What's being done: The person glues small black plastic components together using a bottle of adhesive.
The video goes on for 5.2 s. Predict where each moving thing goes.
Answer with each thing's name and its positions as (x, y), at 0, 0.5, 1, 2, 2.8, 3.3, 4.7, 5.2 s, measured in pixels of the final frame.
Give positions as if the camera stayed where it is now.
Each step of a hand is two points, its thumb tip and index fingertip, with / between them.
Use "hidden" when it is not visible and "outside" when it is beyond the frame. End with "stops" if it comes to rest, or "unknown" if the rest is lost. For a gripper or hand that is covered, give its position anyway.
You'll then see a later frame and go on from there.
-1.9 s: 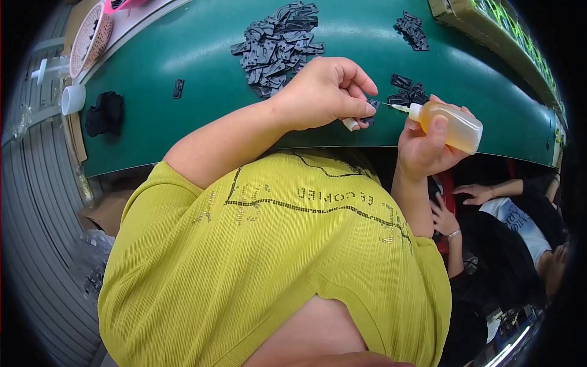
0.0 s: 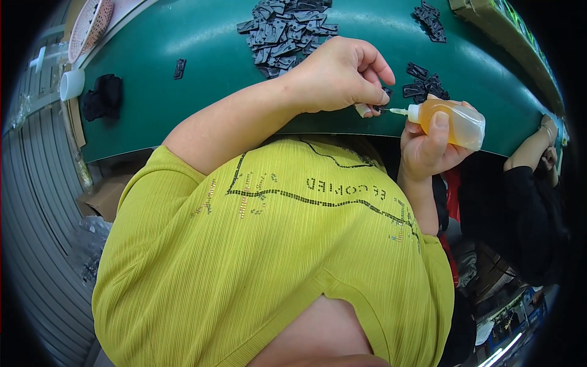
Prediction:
squeeze bottle of amber glue: (449, 123) (471, 119) (472, 117) (466, 123) (463, 119) (463, 128) (491, 128) (494, 125)
small black plastic piece: (382, 98) (380, 92) (420, 12) hidden hidden hidden hidden hidden
small black plastic piece: (180, 69) (180, 69) (180, 69) (392, 91) (393, 95) (392, 95) (429, 6) hidden
left hand: (387, 99)/(388, 85) (386, 91)/(385, 79) (418, 19)/(411, 9) (391, 97)/(395, 89) (392, 101)/(395, 91) (394, 95)/(395, 88) (429, 1)/outside outside
right hand: (438, 115)/(470, 109) (465, 112)/(481, 103) (476, 115)/(480, 104) (463, 114)/(483, 108) (455, 107)/(482, 110) (454, 116)/(483, 115) (494, 125)/(497, 122) (502, 125)/(495, 113)

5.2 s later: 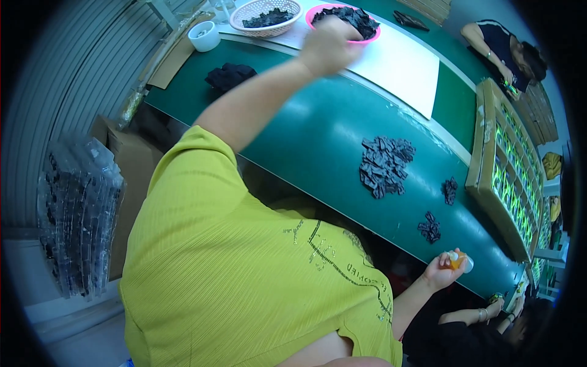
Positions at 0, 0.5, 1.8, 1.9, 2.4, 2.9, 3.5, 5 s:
squeeze bottle of amber glue: (460, 261) (459, 268) (460, 258) (459, 266) (462, 260) (464, 258) (462, 259) (466, 280)
handful of black plastic pieces: (268, 19) (279, 19) (267, 13) (275, 15) (325, 62) (330, 108) (308, 106) (307, 102)
left hand: (358, 49)/(358, 39) (284, 32)/(274, 15) (267, 15)/(264, 9) (279, 5)/(286, 3) (324, 74)/(331, 63) (316, 104)/(328, 93) (339, 127)/(344, 111) (451, 196)/(457, 172)
right hand: (466, 261)/(463, 254) (466, 265)/(462, 259) (465, 257)/(462, 253) (465, 264)/(462, 257) (468, 256)/(465, 250) (469, 257)/(466, 250) (468, 257)/(464, 251) (470, 281)/(470, 269)

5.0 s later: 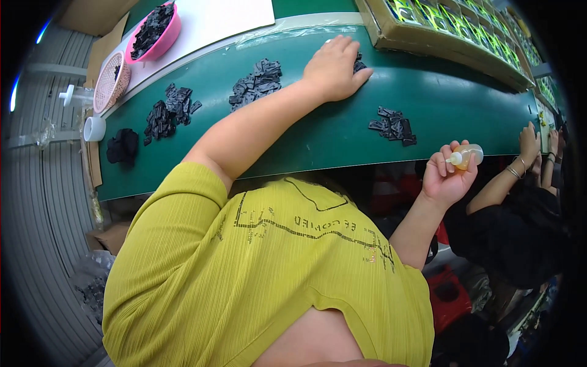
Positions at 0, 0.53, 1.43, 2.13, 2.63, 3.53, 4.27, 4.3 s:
squeeze bottle of amber glue: (467, 157) (460, 157) (384, 71) (330, 38) (330, 39) (299, 42) stops
small pile of black plastic pieces: (356, 64) (394, 78) hidden (401, 77) stops
left hand: (373, 72)/(361, 42) (405, 79)/(412, 60) (189, 88)/(181, 85) (270, 65)/(262, 58) (273, 71)/(268, 69) (271, 72)/(275, 68) unknown
right hand: (473, 156)/(465, 141) (469, 157)/(460, 142) (394, 60)/(371, 50) (332, 29)/(324, 31) (330, 31)/(326, 32) (281, 42)/(312, 26) (279, 43)/(307, 26) (278, 43)/(306, 27)

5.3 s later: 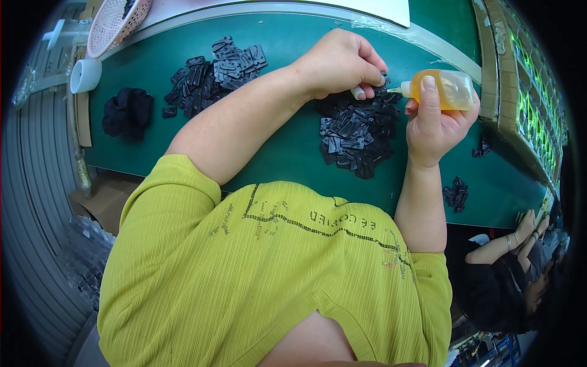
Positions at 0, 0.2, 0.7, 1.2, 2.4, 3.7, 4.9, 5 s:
squeeze bottle of amber glue: (441, 90) (437, 86) (472, 96) (470, 94) (451, 94) (445, 96) (487, 110) (483, 106)
small black plastic piece: hidden (383, 78) (391, 13) (397, 14) stops
small black plastic piece: hidden hidden hidden (370, 81) (386, 89) (384, 90) (386, 7) (386, 7)
right hand: (426, 81)/(453, 76) (424, 78)/(451, 73) (474, 85)/(472, 85) (475, 83)/(471, 82) (438, 84)/(465, 82) (430, 89)/(454, 80) (488, 96)/(486, 98) (484, 94)/(485, 96)

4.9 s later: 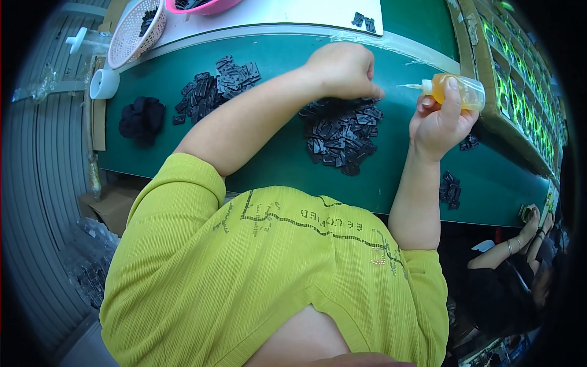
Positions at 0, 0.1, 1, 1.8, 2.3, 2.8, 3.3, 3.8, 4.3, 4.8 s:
squeeze bottle of amber glue: (457, 93) (452, 91) (431, 86) (418, 81) (418, 86) (413, 85) (448, 90) (443, 85) (423, 78) (414, 75)
small black plastic piece: hidden hidden (363, 85) (363, 90) (362, 89) (360, 55) (357, 27) (350, 18) stops
small black plastic piece: hidden hidden (357, 63) (357, 63) (357, 63) (357, 63) (357, 63) (361, 65) (359, 80) (357, 83)
left hand: (379, 92)/(361, 75) (377, 102)/(363, 86) (364, 89)/(362, 83) stops
right hand: (454, 79)/(454, 83) (450, 78)/(453, 82) (421, 75)/(437, 74) (403, 73)/(430, 71) (406, 78)/(428, 72) (396, 79)/(421, 71) (444, 76)/(451, 80) (440, 73)/(448, 77) (408, 69)/(432, 69) (399, 67)/(423, 65)

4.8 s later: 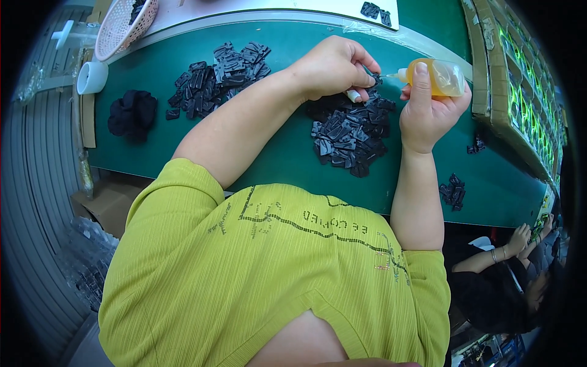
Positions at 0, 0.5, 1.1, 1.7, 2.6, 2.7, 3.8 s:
squeeze bottle of amber glue: (434, 78) (442, 81) (429, 81) (457, 88) (447, 84) (447, 84) (425, 78)
small black plastic piece: (374, 81) (374, 79) (373, 80) (373, 66) (353, 10) stops
small black plastic piece: hidden hidden hidden hidden (321, 58) (331, 65) (363, 81)
left hand: (375, 81)/(376, 72) (375, 81)/(376, 73) (373, 79)/(374, 72) (374, 62)/(373, 55) (321, 65)/(304, 56) (341, 77)/(321, 66) (361, 85)/(362, 75)
right hand: (420, 68)/(443, 68) (428, 71)/(451, 73) (413, 73)/(437, 69) (451, 74)/(458, 75) (442, 70)/(446, 73) (441, 69)/(445, 72) (410, 69)/(435, 67)

